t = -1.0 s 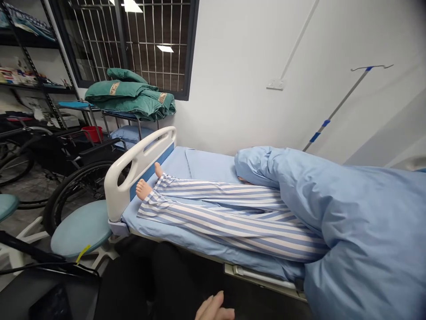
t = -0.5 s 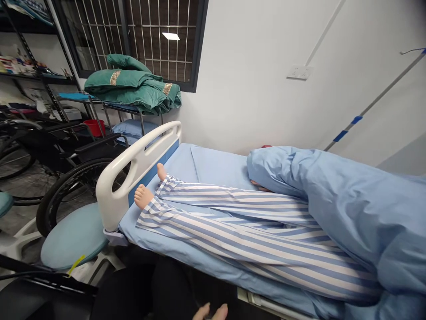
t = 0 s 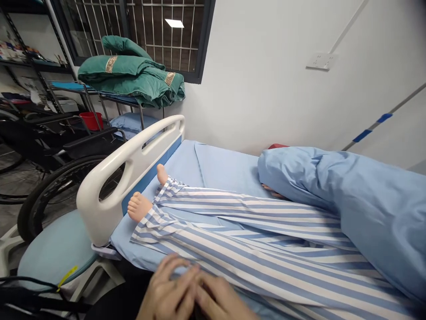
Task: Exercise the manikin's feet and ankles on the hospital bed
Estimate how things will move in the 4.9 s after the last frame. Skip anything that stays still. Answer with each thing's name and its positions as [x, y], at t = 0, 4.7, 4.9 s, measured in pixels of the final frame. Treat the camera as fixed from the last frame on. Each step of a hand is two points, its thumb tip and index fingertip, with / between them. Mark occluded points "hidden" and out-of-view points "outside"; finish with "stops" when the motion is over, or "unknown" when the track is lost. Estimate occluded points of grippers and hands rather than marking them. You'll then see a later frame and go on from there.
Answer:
manikin's right foot: [162, 175] [166, 182] [168, 183]

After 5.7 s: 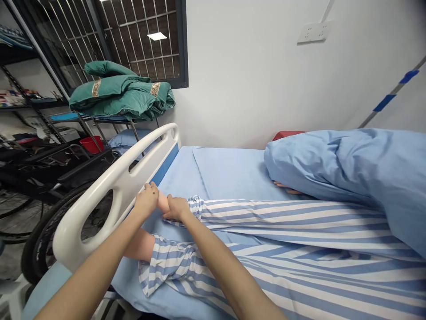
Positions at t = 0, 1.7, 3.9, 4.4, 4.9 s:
right hand: [163, 218]/[169, 202] [164, 217]/[169, 202] [161, 279]/[162, 246] [159, 274]/[160, 249] [152, 273]/[154, 243]

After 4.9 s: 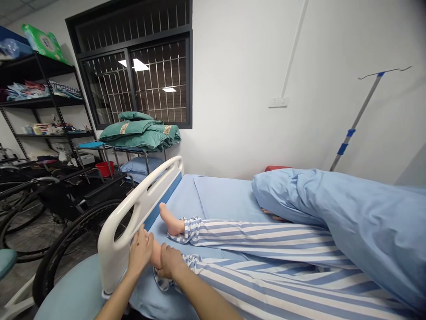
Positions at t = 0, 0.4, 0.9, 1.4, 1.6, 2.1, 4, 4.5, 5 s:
left hand: [148, 233]/[143, 227] [153, 228]/[153, 231] [146, 236]/[145, 228] [149, 231]/[149, 236] [157, 229]/[152, 236] [149, 229]/[149, 231] [158, 219]/[154, 223] [168, 218]/[165, 224] [170, 217]/[164, 222]
right hand: [160, 275]/[162, 251] [161, 276]/[163, 251] [162, 277]/[162, 252] [162, 275]/[162, 253] [162, 276]/[162, 253] [163, 275]/[163, 254] [167, 230]/[170, 219] stops

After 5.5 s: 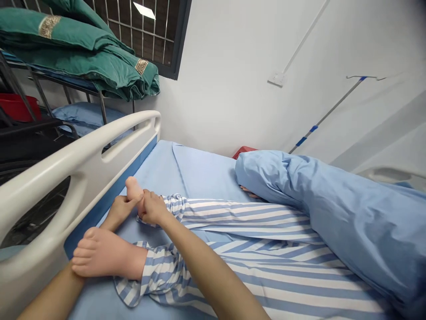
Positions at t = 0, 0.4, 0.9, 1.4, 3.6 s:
manikin's right foot: [134, 192] [136, 191] [135, 192] [143, 206] [143, 206]
right hand: [143, 215]/[144, 195] [142, 215]/[144, 195] [143, 215]/[144, 195] [132, 230]/[137, 213] [121, 292]/[130, 250]

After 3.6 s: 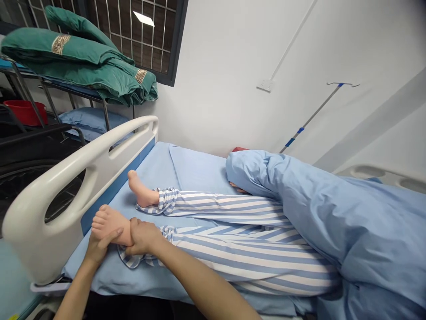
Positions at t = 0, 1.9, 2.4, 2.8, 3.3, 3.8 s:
blue and white striped pajama pants: [226, 228] [221, 228] [214, 228] [217, 230] [221, 231] hidden
left hand: [122, 231]/[117, 221] [114, 249]/[113, 251] [114, 249]/[117, 251] unknown
right hand: [124, 256]/[131, 228] [162, 191]/[163, 188] [142, 176]/[141, 177] [149, 185]/[149, 179] [175, 236]/[174, 228] [171, 246]/[176, 238]

